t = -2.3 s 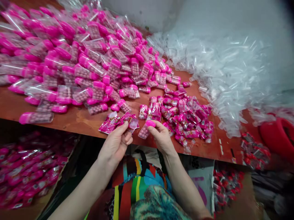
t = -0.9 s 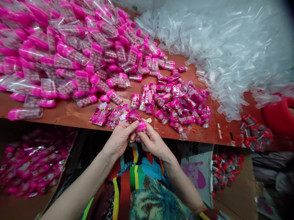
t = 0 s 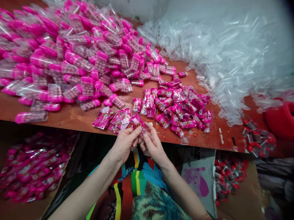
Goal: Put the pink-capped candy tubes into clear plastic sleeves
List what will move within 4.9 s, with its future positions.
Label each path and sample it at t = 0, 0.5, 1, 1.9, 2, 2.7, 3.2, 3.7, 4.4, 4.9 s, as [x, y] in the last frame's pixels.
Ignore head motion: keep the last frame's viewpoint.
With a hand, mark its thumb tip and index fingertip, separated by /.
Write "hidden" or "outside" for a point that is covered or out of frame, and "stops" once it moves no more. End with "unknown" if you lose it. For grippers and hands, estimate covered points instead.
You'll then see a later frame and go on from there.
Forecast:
pink-capped candy tube: [117, 101] [117, 101] [117, 101] [117, 101] [117, 101] [117, 101] [117, 101] [117, 101] [120, 101] [132, 124]
pink printed plastic sleeve: hidden [124, 116] [124, 116] [124, 116] [123, 116] [128, 116] [134, 121] [127, 116] [105, 116] [119, 119]
left hand: [143, 127]/[138, 140] [145, 128]/[142, 135] [140, 127]/[139, 125] [120, 121]/[121, 121] [121, 121]/[121, 122] [130, 121]/[125, 128] [128, 120]/[124, 129] [130, 118]/[124, 129] [100, 113]/[98, 123] [115, 115]/[114, 126]
right hand: [145, 134]/[144, 124] [144, 136]/[143, 128] [142, 134]/[141, 128] [147, 106]/[141, 100] [127, 117]/[127, 110] [134, 119]/[134, 111] [142, 120]/[141, 114] [133, 118]/[132, 115] [116, 103]/[116, 96] [127, 126]/[128, 119]

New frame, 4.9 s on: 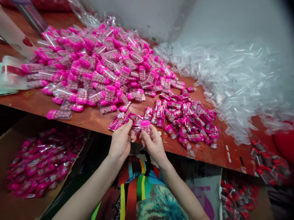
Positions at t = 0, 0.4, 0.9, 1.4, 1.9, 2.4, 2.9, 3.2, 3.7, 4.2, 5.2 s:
pink-capped candy tube: [146, 130] [150, 132] [154, 133] [153, 138] [152, 139] [154, 138] [154, 139] [155, 140] [156, 136] hidden hidden
pink printed plastic sleeve: [137, 125] [143, 126] [146, 127] [147, 128] [149, 127] [149, 129] [150, 131] [151, 131] [154, 133] hidden hidden
pink printed plastic sleeve: hidden hidden hidden hidden hidden hidden hidden hidden [150, 127] [150, 127] [151, 139]
left hand: [134, 120]/[132, 130] [141, 124]/[140, 132] [144, 124]/[141, 131] [145, 126]/[142, 134] [151, 129]/[148, 140] [154, 133]/[151, 141] [156, 136]/[154, 147] [155, 133]/[152, 142] [159, 139]/[155, 149] [151, 136]/[152, 140] [152, 133]/[152, 136]
right hand: [143, 132]/[143, 125] [148, 137]/[150, 125] [151, 136]/[155, 126] [151, 140]/[155, 130] [152, 141]/[152, 128] [152, 144]/[155, 130] [155, 141]/[155, 129] [157, 143]/[156, 130] [158, 143]/[156, 132] [182, 118]/[181, 109] [154, 134]/[156, 133]

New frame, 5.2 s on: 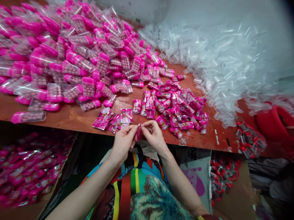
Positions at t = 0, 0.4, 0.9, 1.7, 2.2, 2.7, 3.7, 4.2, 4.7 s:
pink-capped candy tube: [167, 73] [167, 73] [167, 73] [167, 73] [167, 73] [167, 73] [172, 74] [156, 78] [145, 112]
pink printed plastic sleeve: [138, 133] [146, 154] [145, 141] [139, 121] [138, 119] [136, 119] [133, 98] [131, 93] [128, 104]
left hand: [140, 127]/[140, 130] [145, 135]/[144, 137] [139, 125]/[140, 126] [143, 114]/[141, 121] [142, 120]/[136, 130] [139, 116]/[135, 127] [131, 101]/[129, 112] [128, 96]/[123, 102] [128, 105]/[125, 108]
right hand: [143, 127]/[145, 127] [145, 128]/[143, 126] [147, 114]/[144, 111] [147, 124]/[146, 124] [143, 122]/[143, 124] [142, 117]/[140, 124] [164, 72]/[167, 70] [157, 76]/[158, 73] [147, 114]/[148, 108]

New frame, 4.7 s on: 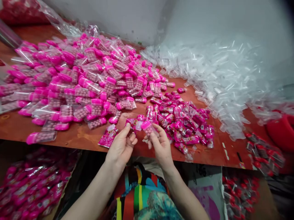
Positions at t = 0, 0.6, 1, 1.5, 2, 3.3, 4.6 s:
pink-capped candy tube: [149, 130] [149, 139] [148, 140] [148, 140] [147, 140] [149, 143] [150, 143]
pink printed plastic sleeve: [134, 125] [139, 127] [138, 128] [140, 128] [140, 128] [143, 132] [145, 133]
left hand: [133, 124]/[130, 126] [143, 130]/[140, 134] [146, 132]/[143, 138] [147, 134]/[145, 143] [147, 134]/[144, 142] [148, 137]/[145, 142] [152, 140]/[151, 146]
right hand: [152, 132]/[152, 125] [150, 142]/[151, 134] [149, 144]/[149, 133] [148, 145]/[150, 132] [145, 145]/[148, 131] [148, 149]/[151, 135] [150, 148]/[150, 135]

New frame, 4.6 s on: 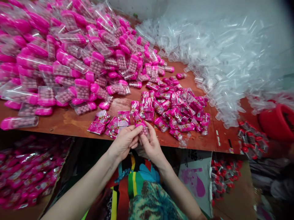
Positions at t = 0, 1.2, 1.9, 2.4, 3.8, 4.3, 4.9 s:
pink printed plastic sleeve: [138, 120] [141, 123] [143, 127] [143, 127] hidden hidden hidden
pink-capped candy tube: [169, 69] [169, 69] [169, 69] [169, 69] [169, 67] [148, 115] [143, 131]
left hand: [145, 126]/[143, 132] [146, 129]/[143, 136] [146, 133]/[145, 141] [148, 134]/[147, 140] [148, 132]/[150, 130] [134, 143]/[139, 142] [123, 123]/[125, 121]
right hand: [142, 135]/[144, 122] [145, 135]/[145, 121] [146, 136]/[145, 123] [146, 136]/[145, 123] [169, 66]/[169, 65] [158, 115]/[154, 111] [141, 133]/[141, 129]

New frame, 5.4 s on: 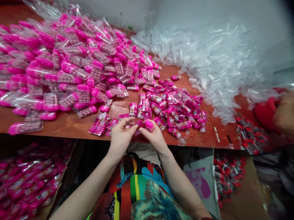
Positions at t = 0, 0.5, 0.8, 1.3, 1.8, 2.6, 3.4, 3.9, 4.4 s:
pink-capped candy tube: [149, 126] [151, 129] [152, 129] [153, 133] [145, 137] [143, 136] [145, 136] [142, 136] [143, 131]
left hand: [138, 124]/[135, 117] [141, 130]/[134, 139] [141, 129]/[138, 137] [138, 127]/[135, 134] [139, 127]/[139, 137] [143, 132]/[143, 142] [146, 134]/[147, 143] [142, 128]/[140, 135] [147, 133]/[145, 138]
right hand: [141, 128]/[145, 123] [141, 132]/[145, 127] [143, 130]/[145, 127] [151, 128]/[150, 129] [144, 135]/[145, 128] [144, 139]/[144, 126] [146, 135]/[143, 124] [144, 137]/[144, 126] [144, 136]/[144, 127]

